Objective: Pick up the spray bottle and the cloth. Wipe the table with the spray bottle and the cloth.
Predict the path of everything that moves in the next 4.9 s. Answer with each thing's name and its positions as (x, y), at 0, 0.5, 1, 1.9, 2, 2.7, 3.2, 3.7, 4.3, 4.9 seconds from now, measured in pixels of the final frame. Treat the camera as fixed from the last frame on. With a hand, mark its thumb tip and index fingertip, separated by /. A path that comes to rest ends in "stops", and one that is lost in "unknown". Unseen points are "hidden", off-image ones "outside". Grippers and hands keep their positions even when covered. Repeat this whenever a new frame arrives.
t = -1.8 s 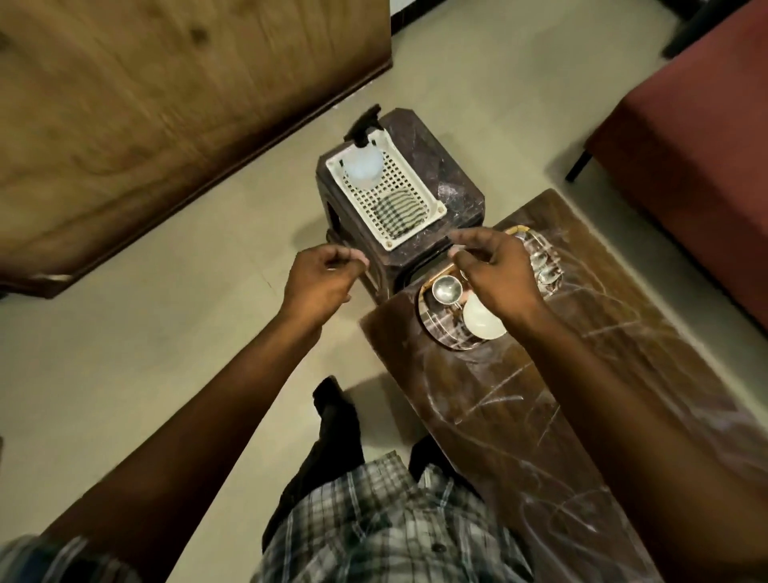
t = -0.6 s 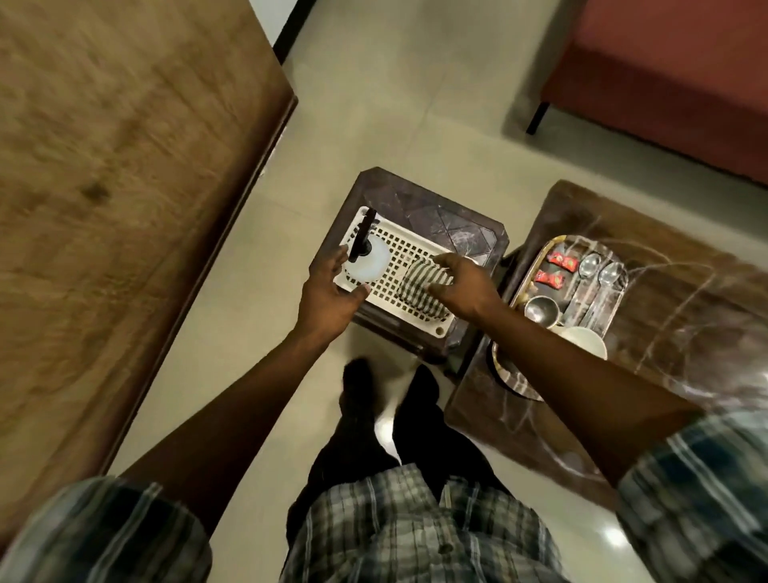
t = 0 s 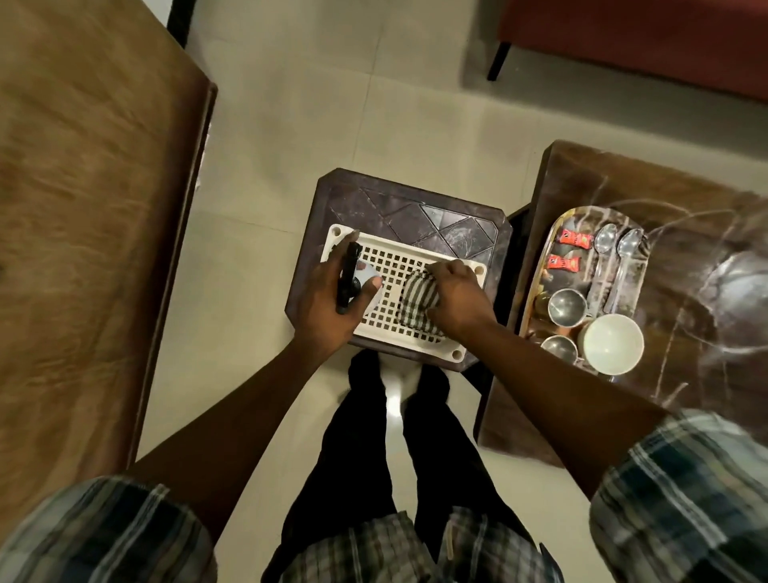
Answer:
white spray bottle with black nozzle: (359, 281) (373, 287) (682, 411) outside outside outside outside outside outside outside
checkered cloth: (424, 299) (447, 292) outside outside outside outside outside outside outside outside
left hand: (378, 276)/(356, 234) (402, 256)/(396, 247) outside unknown
right hand: (436, 313)/(435, 271) (456, 294)/(459, 279) outside outside outside outside outside outside outside outside

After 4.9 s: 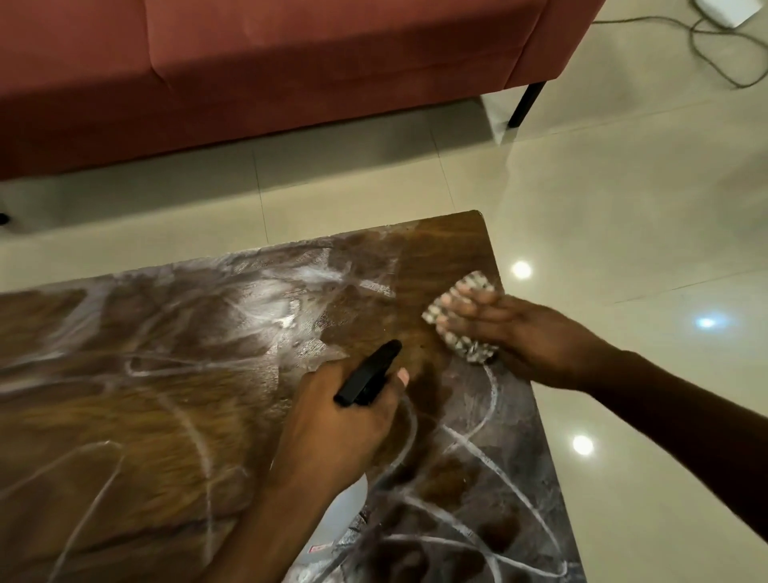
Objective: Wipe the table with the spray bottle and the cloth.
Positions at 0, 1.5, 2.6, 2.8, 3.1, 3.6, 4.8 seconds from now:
white spray bottle with black nozzle: (342, 490) outside outside outside outside outside outside
checkered cloth: (464, 316) (511, 359) (523, 487) outside (552, 568) outside outside
left hand: (405, 370)/(381, 408) (510, 552)/(478, 578) outside outside outside outside outside
right hand: (494, 326)/(448, 291) (545, 382)/(495, 343) (557, 542)/(503, 485) outside outside/(530, 544) outside outside

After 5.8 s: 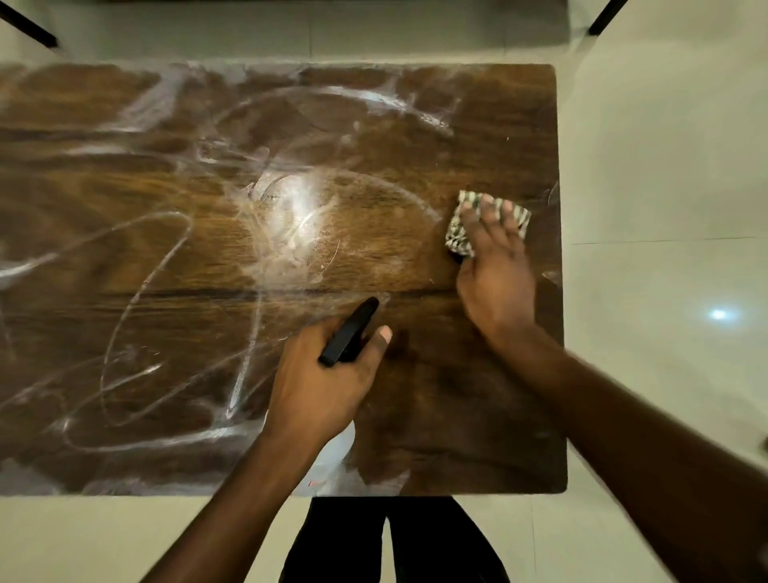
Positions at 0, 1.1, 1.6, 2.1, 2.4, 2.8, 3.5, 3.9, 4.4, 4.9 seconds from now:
white spray bottle with black nozzle: (329, 433) (332, 284) (324, 240) (292, 238) (270, 267) (245, 336) (230, 502) outside outside outside
checkered cloth: (485, 224) (490, 106) (469, 76) (408, 87) (333, 173) (373, 188) (342, 392) (327, 450) (330, 503) (279, 478)
left hand: (386, 324)/(360, 357) (379, 181)/(366, 205) (371, 139)/(356, 161) (334, 134)/(322, 162) (314, 171)/(297, 198) (306, 245)/(280, 269) (307, 390)/(288, 414) (300, 498)/(285, 531) (293, 526)/(265, 568) (217, 531)/(210, 541)
right hand: (466, 269)/(457, 213) (485, 139)/(478, 84) (477, 105)/(465, 55) (418, 117)/(390, 69) (357, 209)/(316, 191) (368, 242)/(344, 201) (361, 427)/(323, 403) (344, 497)/(304, 456) (340, 544)/(313, 499) (275, 523)/(257, 474)

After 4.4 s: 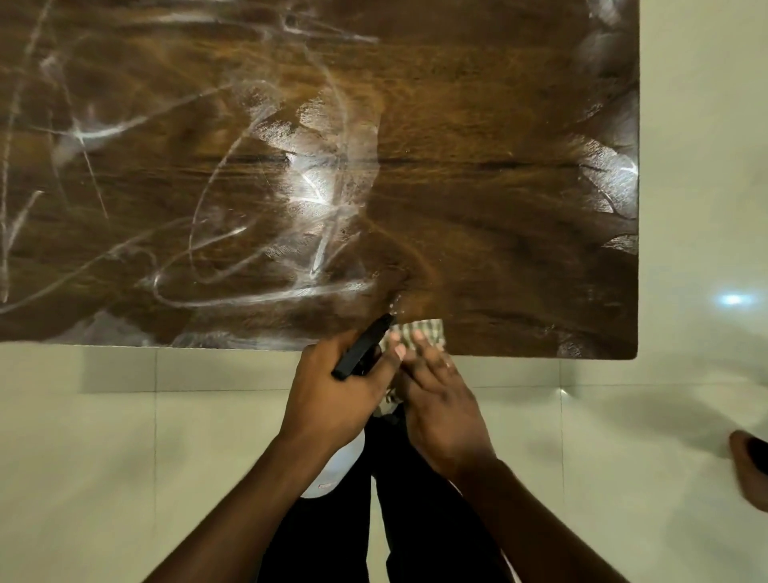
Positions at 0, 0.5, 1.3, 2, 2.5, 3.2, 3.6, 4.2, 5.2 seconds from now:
white spray bottle with black nozzle: (336, 444) (267, 449) (219, 391) (211, 297) (243, 194) (249, 117) (252, 67) (223, 75) (131, 222)
checkered cloth: (412, 355) (361, 332) (339, 230) (384, 129) (345, 104) outside (314, 32) (277, 67) (272, 131)
left hand: (395, 344)/(374, 372) (327, 341)/(316, 357) (281, 296)/(258, 324) (268, 200)/(251, 233) (291, 101)/(276, 118) (280, 15)/(271, 49) outside outside/(238, 12) (183, 134)/(170, 168)
right hand: (421, 392)/(395, 350) (359, 371)/(339, 329) (366, 252)/(330, 224) (398, 161)/(374, 111) (360, 136)/(332, 100) (420, 4)/outside (347, 49)/(308, 20) (293, 58)/(263, 52) (267, 188)/(242, 148)

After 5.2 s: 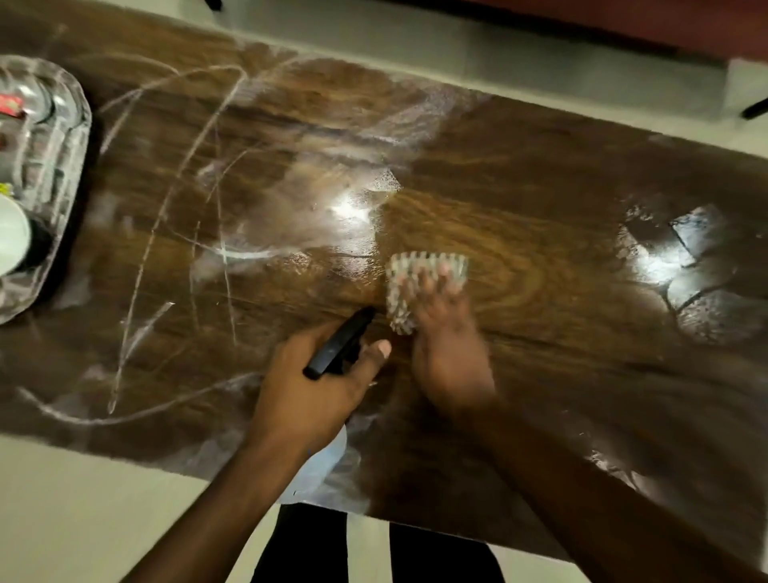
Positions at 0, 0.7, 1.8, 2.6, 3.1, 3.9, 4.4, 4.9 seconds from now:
white spray bottle with black nozzle: (320, 442) (209, 581) outside outside (54, 528) (69, 468) (126, 374) (180, 284)
checkered cloth: (425, 288) (334, 438) (247, 480) (337, 363) (253, 375) (369, 233) (279, 247) (266, 236)
left hand: (382, 342)/(354, 366) (318, 483)/(293, 506) (207, 545)/(181, 577) (168, 471)/(151, 486) (142, 421)/(131, 432) (159, 363)/(144, 381) (205, 279)/(185, 301) (247, 191)/(231, 200)
right hand: (408, 345)/(391, 299) (332, 496)/(301, 460) (270, 528)/(232, 487) (345, 405)/(336, 347) (262, 418)/(244, 370) (364, 275)/(363, 214) (312, 278)/(291, 228) (247, 290)/(239, 265)

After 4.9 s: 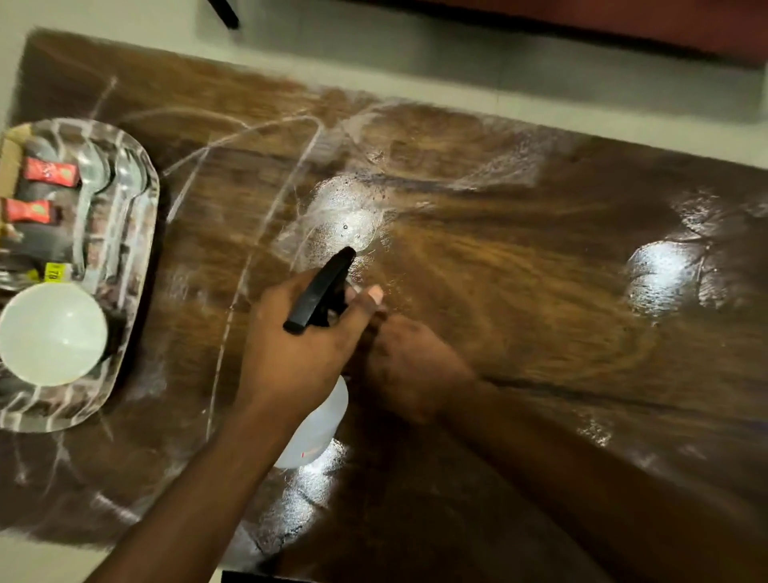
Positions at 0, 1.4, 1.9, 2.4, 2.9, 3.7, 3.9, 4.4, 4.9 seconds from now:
white spray bottle with black nozzle: (313, 404) (236, 351) (203, 375) (153, 412) (112, 471) outside outside outside outside
checkered cloth: (358, 308) (401, 103) (303, 125) (265, 130) (272, 260) (321, 356) (197, 475) (198, 526) outside
left hand: (374, 285)/(356, 296) (287, 230)/(266, 265) (250, 254)/(233, 290) (214, 289)/(194, 320) (193, 353)/(168, 381) (145, 534)/(125, 550) outside outside outside
right hand: (347, 373)/(330, 340) (403, 148)/(384, 79) (328, 157)/(291, 101) (292, 164)/(243, 116) (319, 282)/(287, 244) (298, 409)/(295, 342) (209, 546)/(185, 503) (201, 574)/(174, 526) outside/(292, 568)

